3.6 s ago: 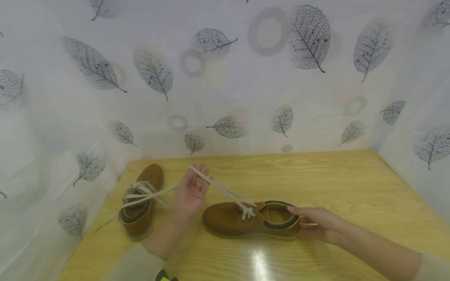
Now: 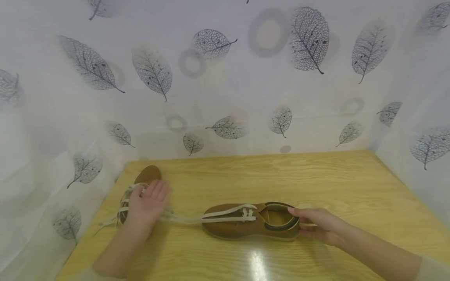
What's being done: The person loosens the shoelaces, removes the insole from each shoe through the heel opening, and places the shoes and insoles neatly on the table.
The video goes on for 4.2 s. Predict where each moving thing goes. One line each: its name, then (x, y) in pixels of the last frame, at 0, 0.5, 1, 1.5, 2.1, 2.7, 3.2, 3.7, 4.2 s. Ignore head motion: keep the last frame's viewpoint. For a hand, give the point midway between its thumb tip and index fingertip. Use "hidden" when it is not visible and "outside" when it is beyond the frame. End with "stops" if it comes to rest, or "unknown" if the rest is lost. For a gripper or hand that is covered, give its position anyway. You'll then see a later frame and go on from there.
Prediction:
left hand: (148, 184) (185, 182) (227, 202) (244, 216) (249, 218) stops
right hand: (290, 216) (291, 215) (291, 215) (290, 215) (290, 216) (287, 210) (275, 214) (274, 223) (272, 220)

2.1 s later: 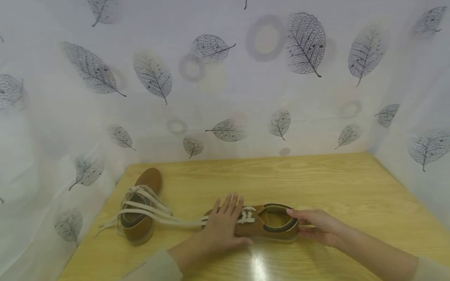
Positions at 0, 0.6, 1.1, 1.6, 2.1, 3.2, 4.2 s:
right hand: (289, 217) (286, 211) (274, 216) (272, 224) (271, 221) (269, 218) (270, 204)

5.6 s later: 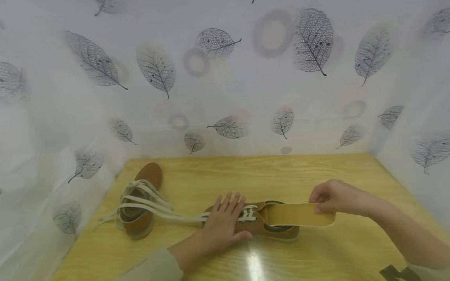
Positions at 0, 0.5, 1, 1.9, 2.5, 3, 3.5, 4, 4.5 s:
tan insole: (292, 215) (292, 214) (297, 212) (316, 210) (341, 208) (351, 201) (369, 209) (369, 229) (369, 232)
right hand: (310, 210) (287, 228) (290, 228) (300, 221) (323, 216) (355, 210) (372, 218) (372, 236) (367, 244)

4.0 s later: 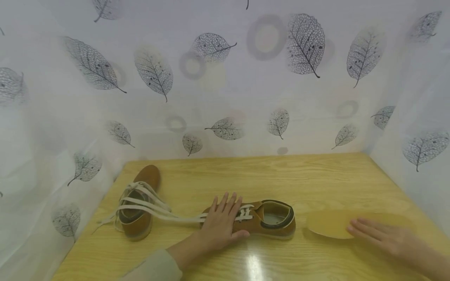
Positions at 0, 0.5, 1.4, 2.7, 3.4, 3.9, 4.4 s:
brown leather shoe: (248, 219) (248, 219) (248, 219) (248, 219) (248, 219) (249, 220) (254, 210)
tan insole: (360, 224) (360, 227) (358, 230) (349, 228) stops
cream shoelace: (184, 219) (184, 219) (184, 219) (184, 219) (184, 219) (184, 219) (191, 205)
left hand: (245, 215) (245, 214) (245, 215) (242, 226) (264, 236) (274, 226) (271, 219)
right hand: (365, 232) (360, 240) (356, 248) (308, 204) (285, 200) (273, 204) (277, 205)

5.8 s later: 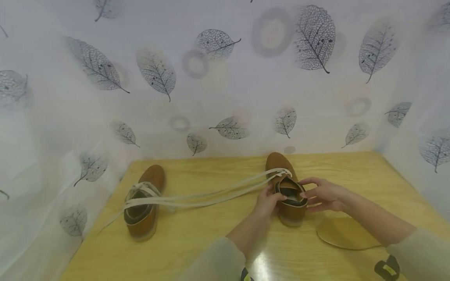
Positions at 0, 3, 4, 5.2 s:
brown leather shoe: (286, 187) (326, 182) stops
cream shoelace: (214, 197) (254, 192) stops
left hand: (281, 191) (318, 185) (293, 188) (217, 191)

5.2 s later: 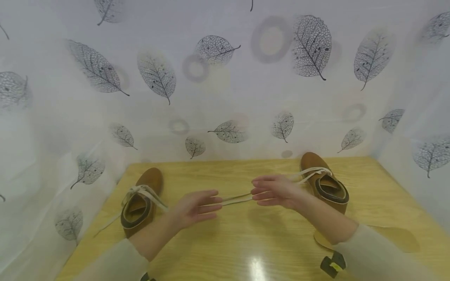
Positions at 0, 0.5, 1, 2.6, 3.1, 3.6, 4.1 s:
brown leather shoe: (141, 205) (141, 205) (141, 205) (147, 205) (154, 205) (164, 203) (172, 203)
left hand: (216, 194) (185, 197) (143, 197) (133, 217) (137, 217) (149, 215) (160, 214)
right hand: (254, 183) (223, 180) (196, 191) (152, 215) (158, 214) (167, 212) (174, 213)

